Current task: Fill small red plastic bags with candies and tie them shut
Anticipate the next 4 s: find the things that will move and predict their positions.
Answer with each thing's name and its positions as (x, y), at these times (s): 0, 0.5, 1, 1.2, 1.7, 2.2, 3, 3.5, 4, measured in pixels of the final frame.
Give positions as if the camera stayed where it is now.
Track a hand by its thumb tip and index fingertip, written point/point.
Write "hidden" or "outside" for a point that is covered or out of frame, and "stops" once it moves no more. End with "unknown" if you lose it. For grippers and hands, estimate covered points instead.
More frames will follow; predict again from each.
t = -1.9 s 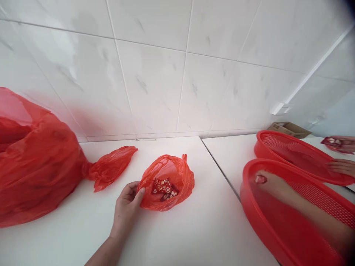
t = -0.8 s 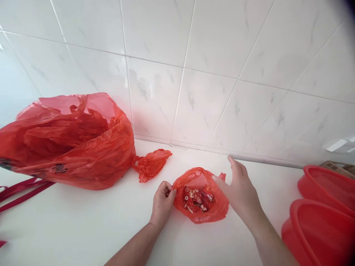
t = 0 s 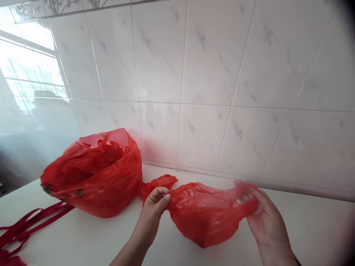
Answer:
small red plastic bag: (208, 214) (215, 223) (208, 223) (211, 221) (211, 231) (214, 238) (212, 236) (210, 236) (207, 228)
left hand: (169, 194)/(168, 195) (171, 198)/(169, 198) (175, 174)/(167, 178) (177, 177)/(173, 175) (205, 193)/(203, 182) (212, 218)/(214, 215) (198, 212)/(200, 217) (193, 219)/(198, 224) (167, 257)/(168, 263)
right hand: (253, 188)/(250, 188) (260, 188)/(258, 192) (263, 192)/(253, 189) (258, 190)/(248, 185) (205, 199)/(203, 209) (211, 196)/(213, 213) (211, 215)/(207, 219) (211, 208)/(203, 207) (226, 201)/(222, 197)

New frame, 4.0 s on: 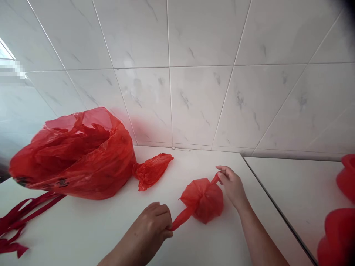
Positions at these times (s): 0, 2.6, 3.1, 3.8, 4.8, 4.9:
small red plastic bag: (153, 171) (155, 174) (181, 188) (188, 182) (180, 178) (177, 179)
left hand: (164, 230)/(165, 236) (161, 180)/(160, 165) (169, 174)/(171, 177) (172, 183)/(160, 162) (167, 181)/(172, 176) (169, 181)/(174, 176)

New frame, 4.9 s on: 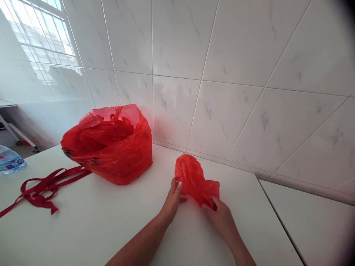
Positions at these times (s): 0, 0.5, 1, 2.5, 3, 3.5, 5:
small red plastic bag: (195, 182) (207, 197) (209, 200) (208, 219) (204, 220) (197, 220) (198, 207)
left hand: (183, 183)/(187, 180) (176, 186)/(178, 184) (183, 201)/(185, 180) (186, 216)/(192, 219) (189, 232)/(201, 223) (180, 221)/(189, 215) (174, 189)/(172, 185)
right hand: (204, 205)/(205, 207) (239, 194)/(237, 194) (238, 189)/(231, 189) (212, 219)/(203, 210) (208, 212)/(202, 196) (210, 225)/(208, 201) (241, 259)/(235, 240)

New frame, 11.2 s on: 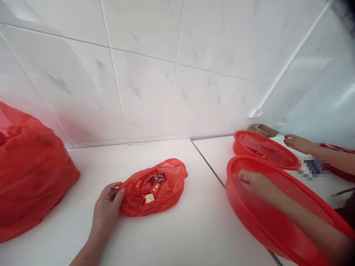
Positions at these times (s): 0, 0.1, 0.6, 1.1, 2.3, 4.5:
small red plastic bag: (153, 188) (155, 187) (155, 187) (155, 188) (160, 172) (158, 194)
handful of red-wrapped candies: (243, 178) (226, 169) (155, 189) (155, 189) hidden hidden
left hand: (126, 187)/(124, 184) (126, 187)/(123, 184) (124, 187)/(123, 185) (123, 188)/(122, 186) (99, 147)/(94, 145) (152, 173)/(151, 175)
right hand: (237, 176)/(241, 180) (223, 170)/(223, 172) (199, 193)/(188, 184) (230, 197)/(221, 188) (198, 145)/(197, 142) unknown

